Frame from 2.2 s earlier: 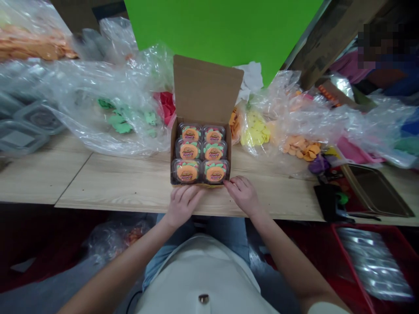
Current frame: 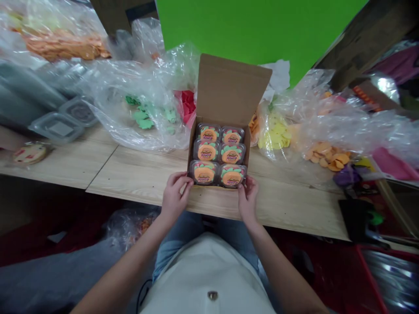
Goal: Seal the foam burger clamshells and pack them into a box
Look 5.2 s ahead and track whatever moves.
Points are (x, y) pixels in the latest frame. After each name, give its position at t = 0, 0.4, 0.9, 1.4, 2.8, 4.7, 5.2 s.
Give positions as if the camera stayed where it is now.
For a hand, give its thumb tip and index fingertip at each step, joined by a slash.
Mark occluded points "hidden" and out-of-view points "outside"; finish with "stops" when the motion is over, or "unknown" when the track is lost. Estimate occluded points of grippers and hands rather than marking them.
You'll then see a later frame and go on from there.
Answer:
yellow printed cardboard display box: (221, 147) (220, 147) (219, 146) (220, 146) (232, 183) (257, 217) (230, 238)
clear plastic wrapping bag: hidden hidden hidden hidden hidden outside (259, 235)
left hand: (190, 184)/(193, 182) (188, 190)/(188, 178) (187, 170)/(187, 159) (184, 171)/(186, 160) (219, 210)/(218, 181) (254, 194)/(264, 186) (192, 193)/(193, 184)
right hand: (242, 186)/(247, 179) (242, 187)/(246, 177) (249, 172)/(246, 166) (249, 174)/(247, 167) (267, 149)/(259, 151) (394, 193)/(368, 180) unknown

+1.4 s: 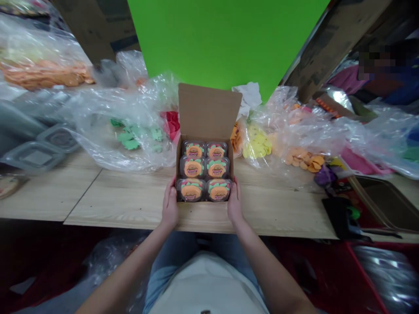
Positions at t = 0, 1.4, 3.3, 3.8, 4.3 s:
yellow printed cardboard display box: (206, 162) (219, 198) (240, 231) (215, 258) (233, 254)
clear plastic wrapping bag: hidden hidden outside (243, 249) (269, 270)
left hand: (170, 191)/(173, 180) (206, 228)/(204, 198) (233, 209)/(245, 198) (173, 216)/(176, 207) (173, 232)/(169, 191)
right hand: (235, 187)/(233, 179) (248, 160)/(242, 163) (329, 198)/(311, 188) unknown

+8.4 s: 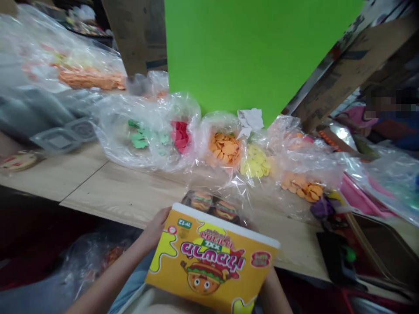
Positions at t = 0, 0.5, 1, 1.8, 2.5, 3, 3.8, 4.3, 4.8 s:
yellow printed cardboard display box: hidden (210, 244) (211, 250) (201, 245) (203, 245) (206, 248) hidden hidden (210, 249)
clear plastic wrapping bag: hidden (219, 194) (225, 196) (218, 197) (215, 199) (213, 213) hidden hidden (215, 228)

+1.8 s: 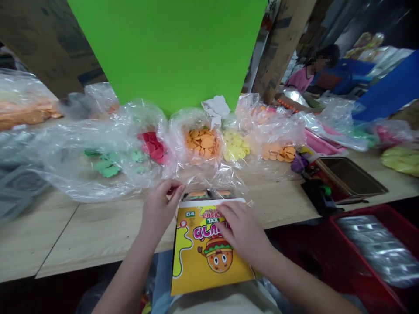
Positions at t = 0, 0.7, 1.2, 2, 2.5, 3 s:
yellow printed cardboard display box: (211, 242) (213, 241) (216, 242) hidden hidden (220, 241)
clear plastic wrapping bag: (211, 192) (208, 195) (212, 209) hidden hidden (218, 220)
left hand: (182, 189)/(180, 191) (173, 219)/(176, 208) (169, 262)/(174, 247) unknown
right hand: (217, 221)/(216, 207) (249, 211)/(244, 201) (264, 226)/(257, 216) unknown

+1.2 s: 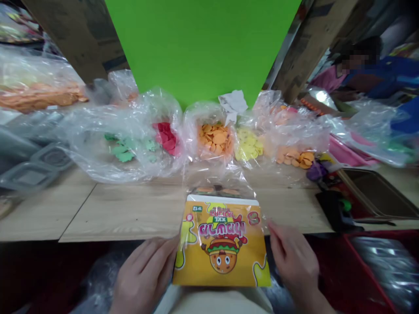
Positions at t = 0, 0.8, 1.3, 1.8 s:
clear plastic wrapping bag: (220, 205) hidden hidden (225, 218)

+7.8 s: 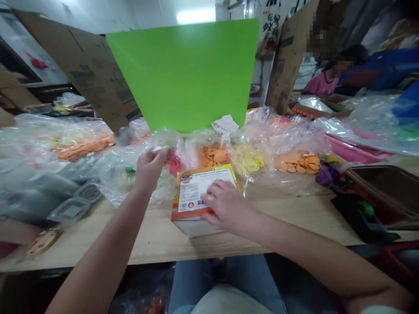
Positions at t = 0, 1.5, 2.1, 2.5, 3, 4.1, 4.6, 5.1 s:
yellow printed cardboard display box: (204, 201) (208, 206) (213, 209) (210, 205) stops
clear plastic wrapping bag: (200, 190) (187, 197) (179, 209) (167, 209) (167, 215) (200, 197) (200, 201) (192, 207)
left hand: (167, 151)/(170, 154) (175, 179)/(163, 157) (167, 204)/(137, 170) (139, 155)/(153, 155) (147, 165)/(158, 167) (137, 153)/(142, 153) (148, 161)/(151, 165) (143, 160)/(148, 162)
right hand: (203, 217)/(205, 206) (190, 175)/(191, 176) (176, 158)/(179, 159) (161, 162)/(147, 157) (144, 166)/(136, 161) unknown

